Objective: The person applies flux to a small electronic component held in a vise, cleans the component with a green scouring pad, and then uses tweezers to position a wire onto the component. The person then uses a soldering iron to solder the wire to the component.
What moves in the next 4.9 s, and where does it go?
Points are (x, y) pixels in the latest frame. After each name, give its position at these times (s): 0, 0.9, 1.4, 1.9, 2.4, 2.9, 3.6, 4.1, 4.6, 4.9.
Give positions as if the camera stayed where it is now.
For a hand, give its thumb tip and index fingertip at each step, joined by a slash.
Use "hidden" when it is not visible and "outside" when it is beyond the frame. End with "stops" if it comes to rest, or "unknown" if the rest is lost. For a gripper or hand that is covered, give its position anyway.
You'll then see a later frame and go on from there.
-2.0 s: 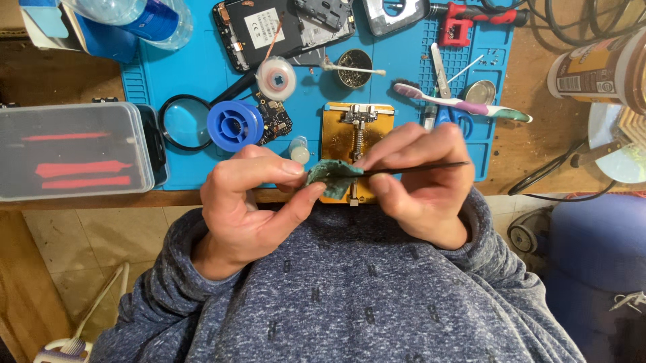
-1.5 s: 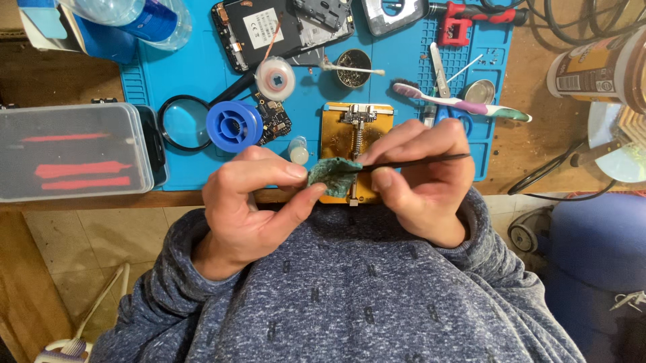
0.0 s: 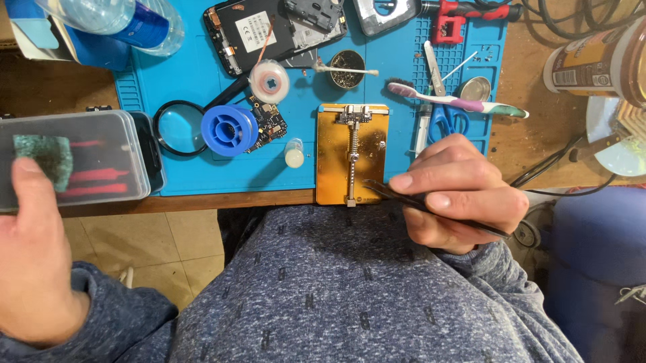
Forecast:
black curved tweezers: (436, 209) (400, 223) (546, 150) (496, 150) (469, 149) (471, 198) (452, 205) (448, 203) (445, 206) (437, 208)
flux syringe with green label: (294, 154) (294, 154) (294, 154) (294, 154) (311, 173) (358, 204) (362, 209) (361, 207) (358, 208) (353, 211)
small green cap: hidden (444, 153) (444, 153) (444, 153) (444, 153) (428, 197) (413, 203) (410, 199) (406, 198) (400, 205)
right hand: (414, 212)/(435, 200) (408, 239)/(418, 232) (541, 166)/(568, 164) (535, 123)/(529, 123) (437, 164)/(463, 146) (422, 208)/(442, 188) (407, 213)/(427, 196) (406, 210)/(423, 194) (403, 209)/(417, 195) (395, 217)/(407, 198)

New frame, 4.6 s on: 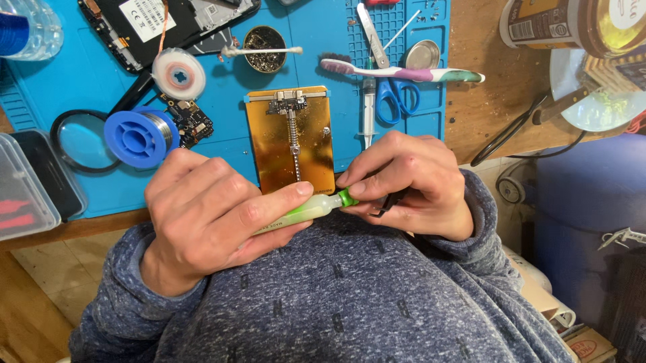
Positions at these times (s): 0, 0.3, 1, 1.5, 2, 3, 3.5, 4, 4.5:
black curved tweezers: (391, 202) (381, 205) (350, 186) (329, 173) (330, 176) (324, 178) (327, 173) (328, 152) (326, 154)
flux syringe with green label: (296, 215) (288, 222) (259, 232) outside (7, 142) (12, 95) (12, 95) (94, 53) (151, 23)
small green cap: (347, 198) (340, 207) (314, 211) outside (71, 131) outside outside (66, 53) (130, 47)
left hand: (315, 217)/(307, 183) (308, 223)/(301, 189) (284, 232)/(278, 198) outside (19, 112)/outside (7, 128)/outside (231, 337)/(242, 270) (177, 106)/(159, 68) (142, 67)/(124, 16)
right hand: (347, 209)/(359, 193) (337, 220)/(348, 198) (324, 223)/(330, 197) (324, 192)/(323, 165) (314, 191)/(317, 172) (301, 194)/(303, 181) (295, 189)/(296, 176) (307, 169)/(307, 161) unknown

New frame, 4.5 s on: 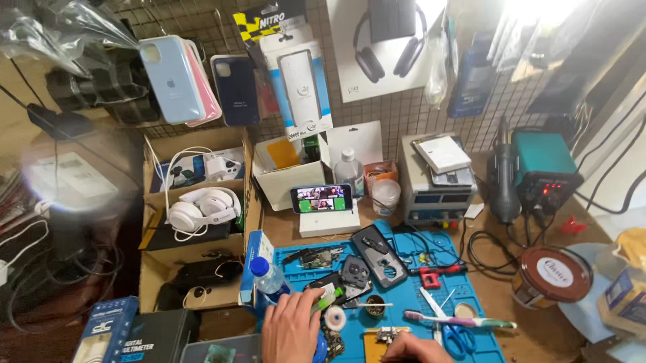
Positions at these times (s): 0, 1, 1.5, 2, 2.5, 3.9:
black curved tweezers: (410, 356) (408, 358) (418, 345) (445, 329) (462, 323) (470, 305)
flux syringe with green label: (330, 296) (321, 302) (300, 305) (292, 315) stops
small green cap: (322, 304) (331, 288) (295, 304) (285, 308) stops
left hand: (321, 314)/(322, 294) (318, 315)/(326, 274) (299, 310)/(294, 298) (292, 319)/(286, 305) (289, 323)/(271, 298) (381, 347)/(388, 349)

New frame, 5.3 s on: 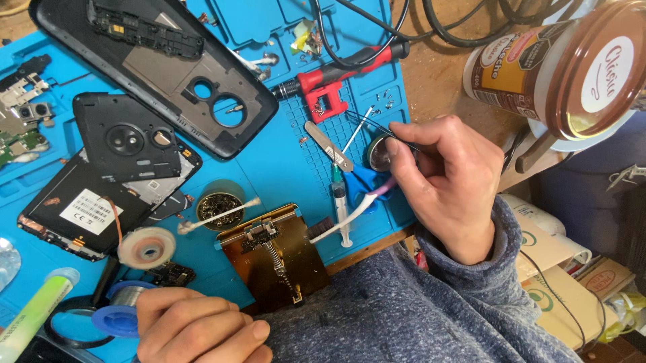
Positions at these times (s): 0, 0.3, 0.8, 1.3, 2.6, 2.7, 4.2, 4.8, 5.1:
black curved tweezers: (392, 136) (390, 135) (389, 134) (391, 140) (327, 333) (326, 335) (334, 338) (342, 298) (328, 304)
left hand: (268, 334)/(269, 321) (266, 321)/(269, 318) (266, 318)/(270, 318) (270, 320)/(268, 320) outside/(257, 354) outside/(257, 354) outside (235, 359)/(242, 343) outside/(254, 343)
right hand: (393, 137)/(397, 133) (390, 137)/(396, 130) (390, 134)/(393, 129) (390, 140)/(394, 136) (336, 333)/(338, 324) (334, 332)/(337, 326) (345, 331)/(349, 325) (341, 311)/(354, 274) (324, 313)/(329, 279)

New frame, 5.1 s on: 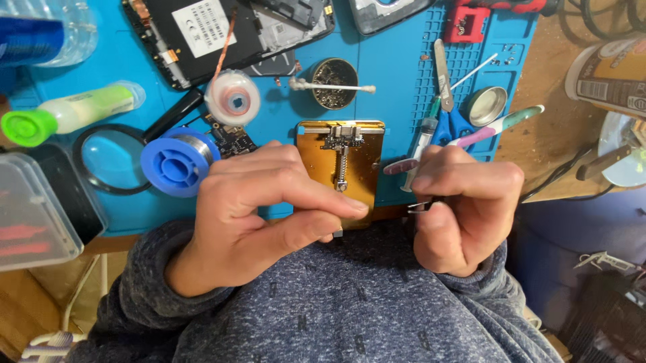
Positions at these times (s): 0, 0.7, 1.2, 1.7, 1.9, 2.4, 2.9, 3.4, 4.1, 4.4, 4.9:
black curved tweezers: (428, 206) (453, 231) (454, 227) (459, 220) (464, 224) (518, 215) (512, 229) (562, 233) (518, 192) (503, 178) (480, 213)
left hand: (338, 222)/(357, 209) (332, 250)/(389, 227) (336, 248)/(389, 216) (339, 247)/(392, 215) (340, 247)/(394, 216) (338, 237)/(390, 205) (343, 230)/(390, 202) (319, 226)/(357, 186) (313, 223)/(347, 179) (318, 223)/(357, 180) (335, 232)/(369, 221)
right hand: (428, 208)/(431, 185) (401, 238)/(409, 210) (409, 226)/(411, 202) (411, 211)/(409, 192) (415, 213)/(416, 197) (481, 180)/(468, 175) (473, 225)/(469, 207) (572, 274)/(485, 207) (550, 201)/(477, 151) (501, 195)/(475, 147) (449, 225)/(468, 197)

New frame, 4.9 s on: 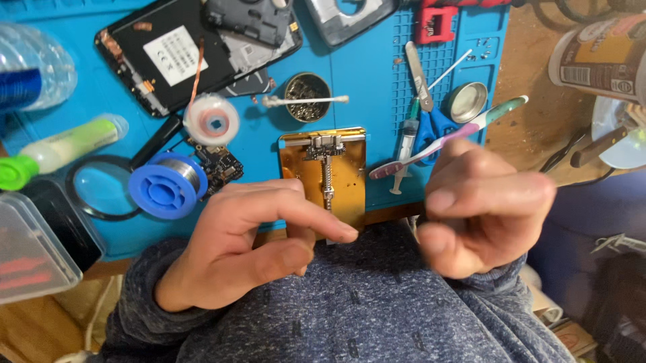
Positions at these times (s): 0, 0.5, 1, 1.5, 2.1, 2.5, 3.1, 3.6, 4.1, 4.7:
black curved tweezers: (455, 215) (430, 257) (434, 248) (438, 241) (502, 248) (481, 245) (450, 241) (467, 262) (456, 267) (462, 260)
left hand: (305, 249)/(347, 231) (308, 255)/(341, 242) (313, 265)/(356, 234) (321, 267)/(359, 219) (304, 262)/(359, 223) (316, 239)/(344, 234) (319, 242)/(356, 223) (345, 250)/(382, 212) (349, 252)/(380, 207) (355, 256)/(382, 200)
right hand: (427, 229)/(443, 200) (357, 259)/(357, 228) (361, 242)/(363, 221) (363, 239)/(369, 214) (442, 223)/(442, 214) (356, 259)/(367, 212) (375, 230)/(380, 214) (390, 232)/(401, 208) (388, 223)/(395, 208) (384, 215)/(402, 198)

